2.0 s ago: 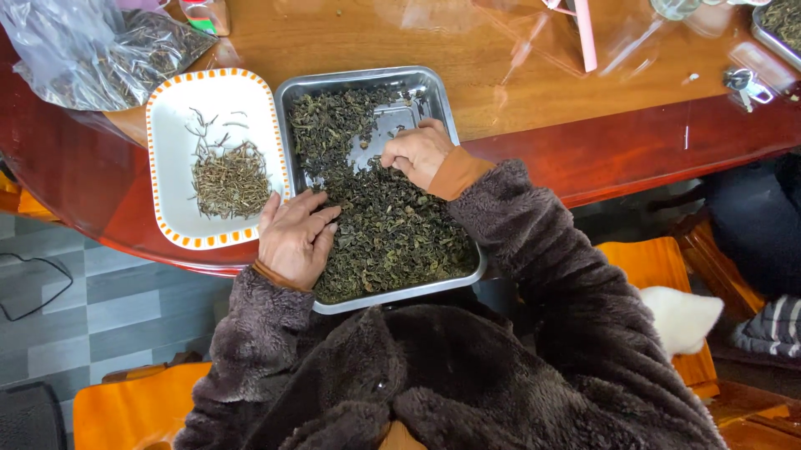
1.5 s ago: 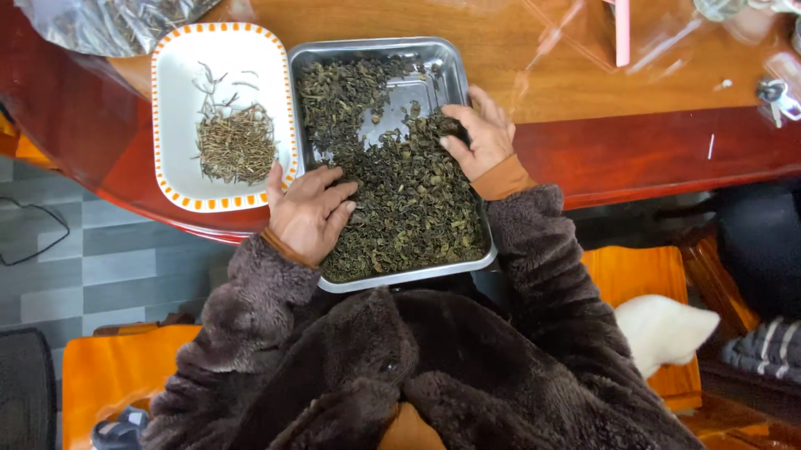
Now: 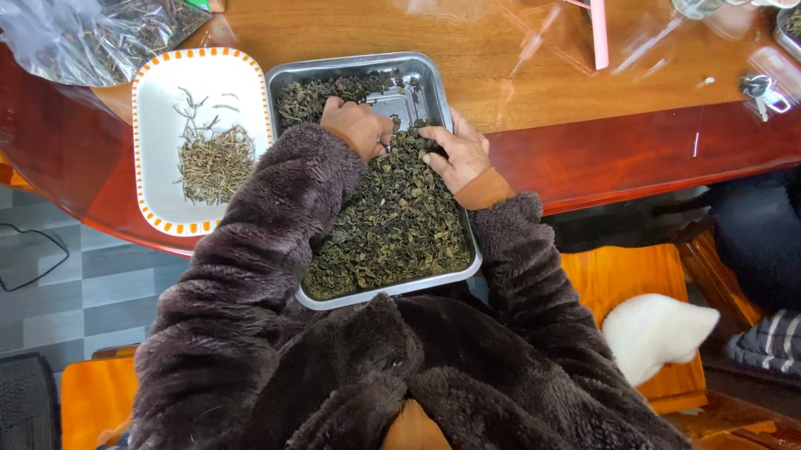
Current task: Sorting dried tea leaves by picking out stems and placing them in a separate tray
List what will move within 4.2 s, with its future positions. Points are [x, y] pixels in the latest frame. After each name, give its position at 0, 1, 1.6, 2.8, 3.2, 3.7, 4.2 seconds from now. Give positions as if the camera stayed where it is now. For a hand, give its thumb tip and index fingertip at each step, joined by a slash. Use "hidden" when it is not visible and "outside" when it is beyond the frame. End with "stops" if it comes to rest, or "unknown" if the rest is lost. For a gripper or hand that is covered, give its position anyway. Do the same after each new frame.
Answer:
left hand: [383, 153]/[382, 143] [368, 135]/[353, 136] [348, 129]/[352, 106] [380, 151]/[372, 163] [384, 159]/[388, 155] [379, 126]/[385, 129] [375, 135]/[374, 129]

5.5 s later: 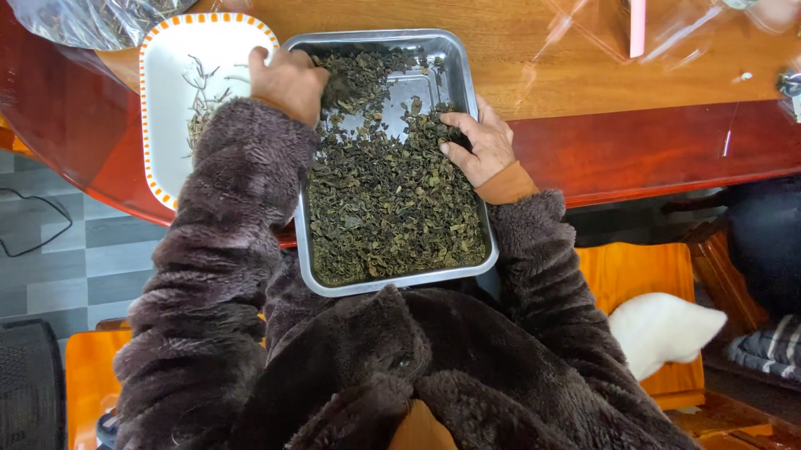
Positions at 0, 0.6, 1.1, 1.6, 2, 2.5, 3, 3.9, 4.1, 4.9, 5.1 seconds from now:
left hand: [326, 106]/[321, 94] [345, 115]/[347, 106] [354, 120]/[349, 117] [347, 93]/[350, 94] [351, 91]/[349, 93] [296, 79]/[302, 83] [333, 139]/[350, 137] [342, 146]/[337, 138] [345, 145]/[338, 140] [351, 122]/[341, 117] [346, 112]/[339, 112]

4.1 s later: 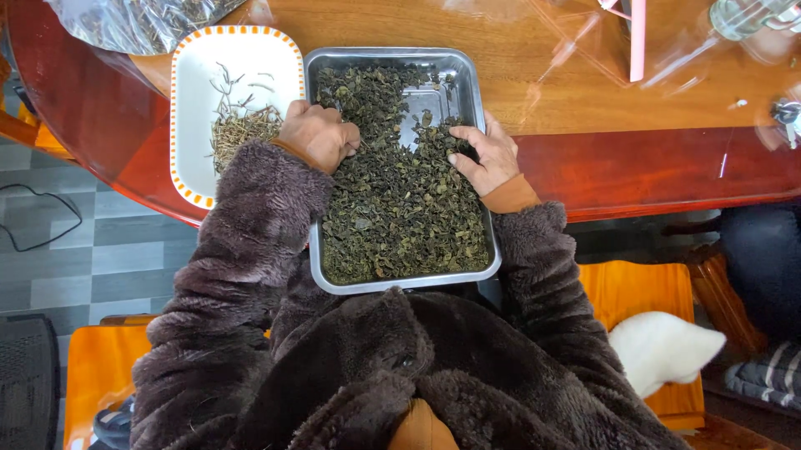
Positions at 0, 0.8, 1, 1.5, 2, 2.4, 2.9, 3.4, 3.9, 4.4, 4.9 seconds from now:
thin tea stem: hidden hidden hidden [338, 101] [243, 112] [233, 130] hidden hidden hidden hidden hidden
left hand: [356, 153]/[350, 148] [364, 132]/[354, 126] [360, 122]/[353, 122] [332, 100]/[337, 102] [239, 118]/[236, 117] [226, 138]/[223, 129] [243, 139]/[234, 118] [310, 139]/[300, 114] [341, 166]/[346, 150] [362, 138]/[364, 150] [357, 160]/[367, 147]
right hand: [451, 159]/[451, 131] [450, 159]/[451, 132] [451, 159]/[451, 132] [450, 158]/[451, 132] [450, 161]/[451, 133] [453, 161]/[453, 134] [450, 161]/[450, 134] [451, 159]/[451, 134] [454, 153]/[452, 133] [469, 155]/[454, 136] [468, 155]/[453, 137]

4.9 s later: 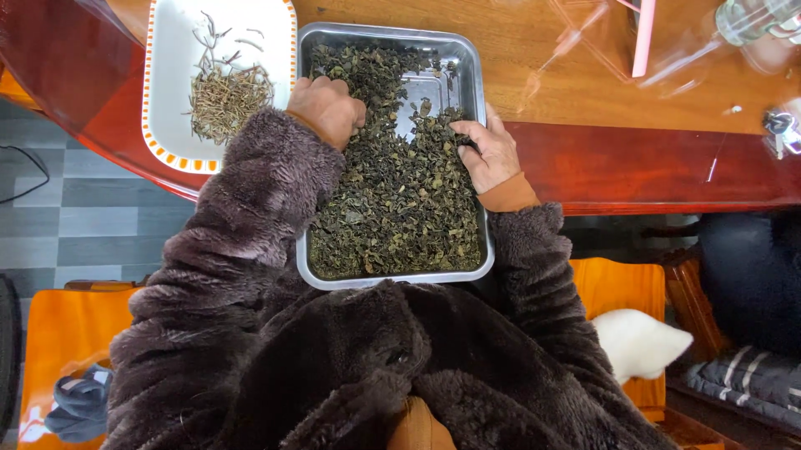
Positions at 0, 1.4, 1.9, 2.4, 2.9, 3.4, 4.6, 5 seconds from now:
thin tea stem: hidden hidden hidden hidden hidden [399, 91] [375, 136] [367, 133]
left hand: [350, 147]/[361, 133] [335, 102]/[337, 103] [334, 97]/[340, 92] [351, 141]/[356, 139] [352, 153]/[362, 147] [352, 153]/[362, 147] [380, 153]/[369, 111] [370, 146]/[359, 104]
right hand: [466, 150]/[452, 129] [359, 122]/[361, 121] [394, 101]/[383, 95] [427, 101]/[421, 106] [381, 94]/[369, 93] [404, 80]/[400, 81] [373, 132]/[380, 120] [367, 126]/[375, 121]

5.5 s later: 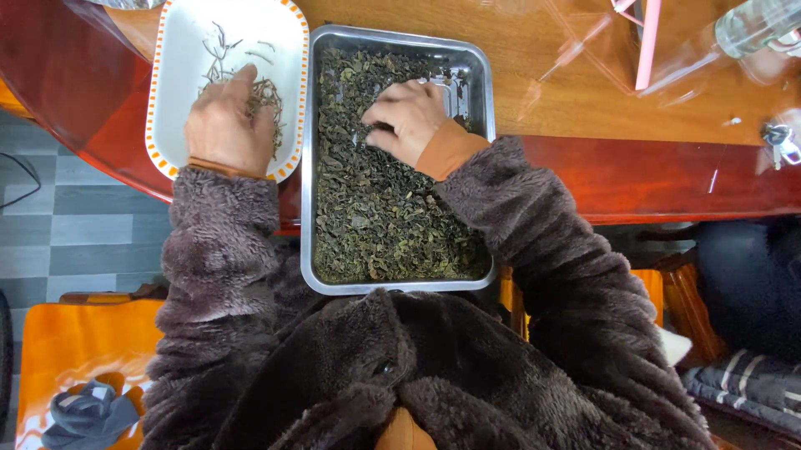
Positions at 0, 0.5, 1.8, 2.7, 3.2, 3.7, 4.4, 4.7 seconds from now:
left hand: [268, 109]/[249, 65] [340, 150]/[351, 146] [340, 156]/[351, 155] [344, 155]/[350, 154] [343, 158]/[352, 156] [343, 158]/[352, 156] [354, 148]/[354, 150] [381, 142]/[372, 144]
right hand: [365, 140]/[364, 125] [389, 106]/[380, 116] [399, 86]/[395, 88] [410, 84]/[413, 91] [388, 94]/[385, 90] [393, 88]/[393, 91] [399, 105]/[403, 112] [386, 139]/[390, 136]

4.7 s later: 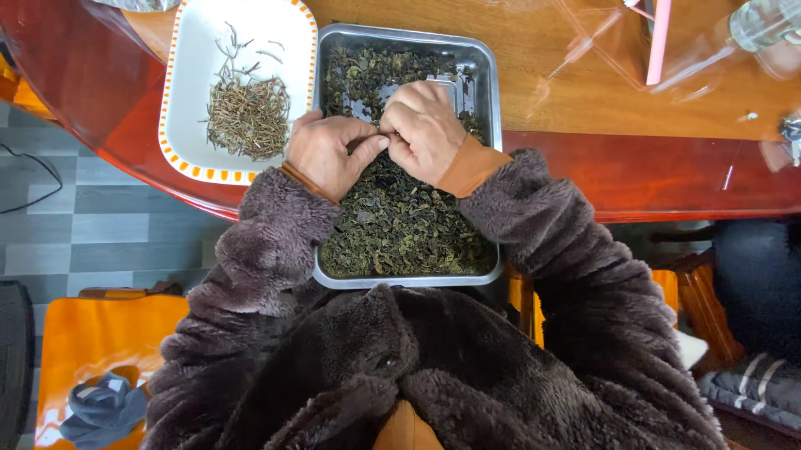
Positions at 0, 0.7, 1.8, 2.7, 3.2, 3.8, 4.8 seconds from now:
left hand: [385, 138]/[376, 141] [285, 93]/[290, 102] [279, 114]/[284, 109] [360, 182]/[364, 182] stops
right hand: [390, 136]/[394, 132] [423, 100]/[412, 101] [400, 110]/[409, 129] [367, 97]/[372, 101] [396, 90]/[389, 95] [402, 102]/[387, 108] [390, 91]/[394, 103]

